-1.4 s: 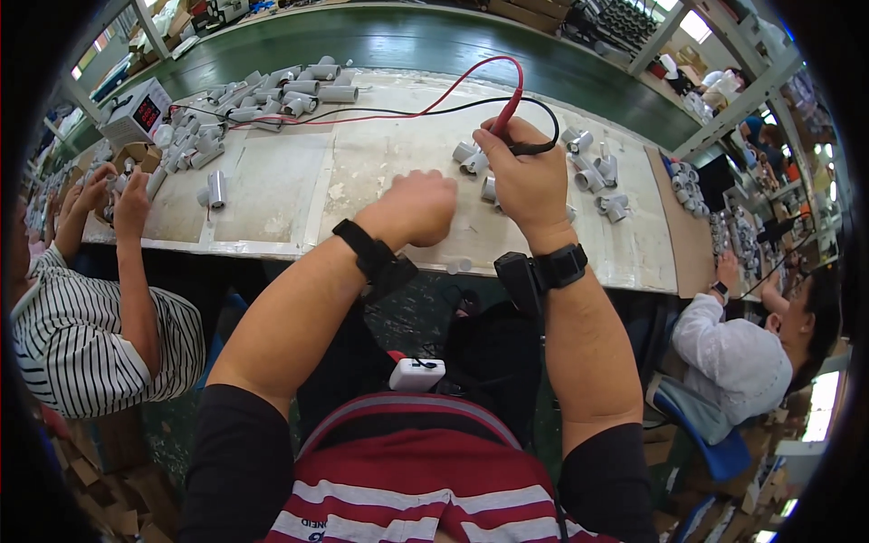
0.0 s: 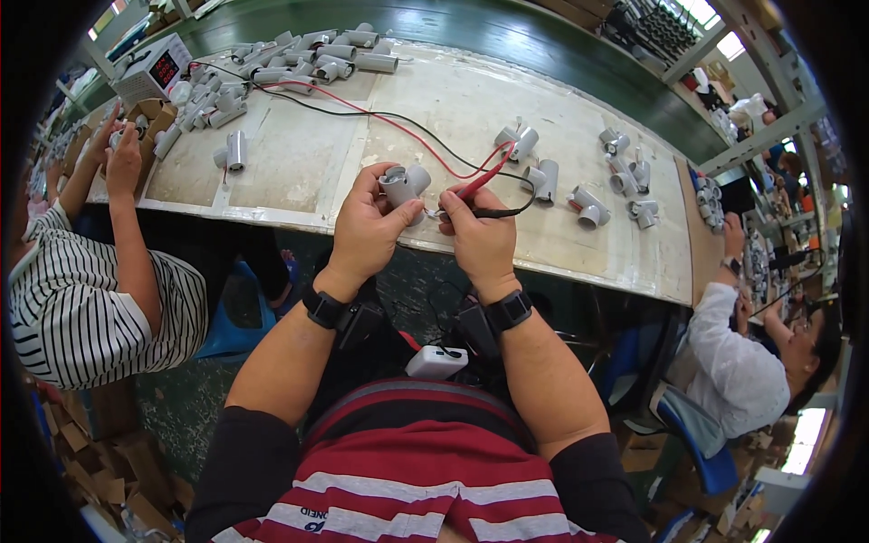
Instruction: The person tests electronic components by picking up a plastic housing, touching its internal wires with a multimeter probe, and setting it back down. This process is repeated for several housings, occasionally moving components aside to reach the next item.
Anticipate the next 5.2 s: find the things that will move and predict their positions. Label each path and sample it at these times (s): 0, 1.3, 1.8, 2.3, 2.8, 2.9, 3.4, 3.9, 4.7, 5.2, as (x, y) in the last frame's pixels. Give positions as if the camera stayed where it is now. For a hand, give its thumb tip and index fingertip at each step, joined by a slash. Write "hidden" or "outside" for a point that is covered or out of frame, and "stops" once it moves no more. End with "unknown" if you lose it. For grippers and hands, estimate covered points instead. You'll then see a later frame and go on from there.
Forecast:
red and black test probes: (471, 198) (471, 200) (472, 200) (472, 198) (469, 187) (467, 185) (513, 154) (600, 72) (503, 183) (476, 186)
gray T-shaped plastic housing: (405, 185) (406, 188) (406, 187) (405, 185) (400, 178) (397, 177) (254, 134) (262, 134) stops
gray T-shaped plastic housing: (517, 141) (517, 141) (517, 141) (517, 141) (517, 141) (517, 141) (517, 141) (517, 141) (416, 212) (419, 222)
right hand: (446, 193)/(445, 194) (448, 194)/(448, 196) (448, 194)/(449, 196) (449, 192)/(449, 194) (447, 184)/(446, 187) (448, 183)/(447, 187) (495, 162)/(495, 167) (582, 80)/(589, 79) (482, 175)/(476, 176) (455, 184)/(451, 184)

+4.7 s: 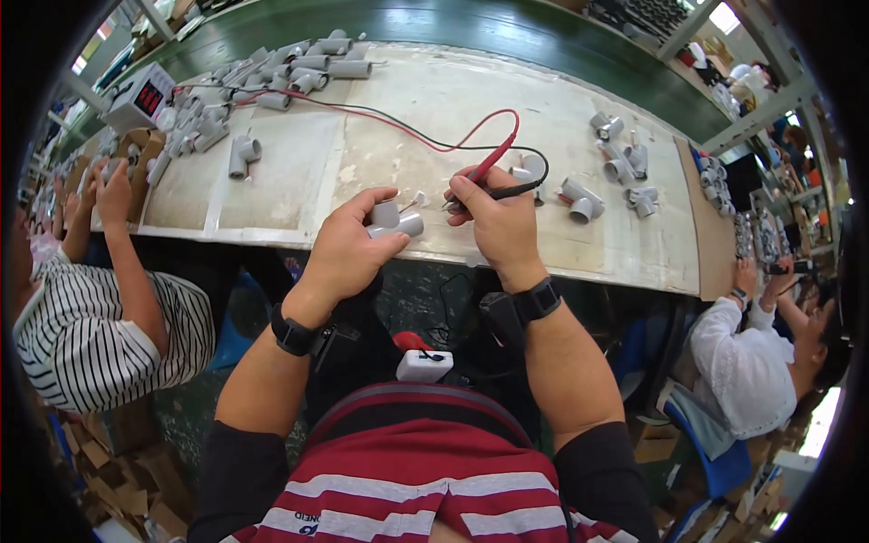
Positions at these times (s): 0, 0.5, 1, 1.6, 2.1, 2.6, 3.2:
red and black test probes: (479, 183) (454, 189) (457, 188) stops
gray T-shaped plastic housing: (394, 221) (397, 231) (398, 227) (388, 206) (389, 208) (389, 203) (390, 193)
left hand: (403, 239)/(388, 202) (406, 243)/(392, 210) (402, 236)/(391, 201) (393, 219)/(384, 182) (397, 231)/(393, 187) (401, 224)/(397, 182) (403, 212)/(395, 171)
right hand: (456, 178)/(452, 179) (432, 189)/(429, 189) (434, 187)/(433, 188) (430, 189)/(431, 189) (430, 186)/(431, 189) (436, 178)/(435, 184) (431, 178)/(431, 183)

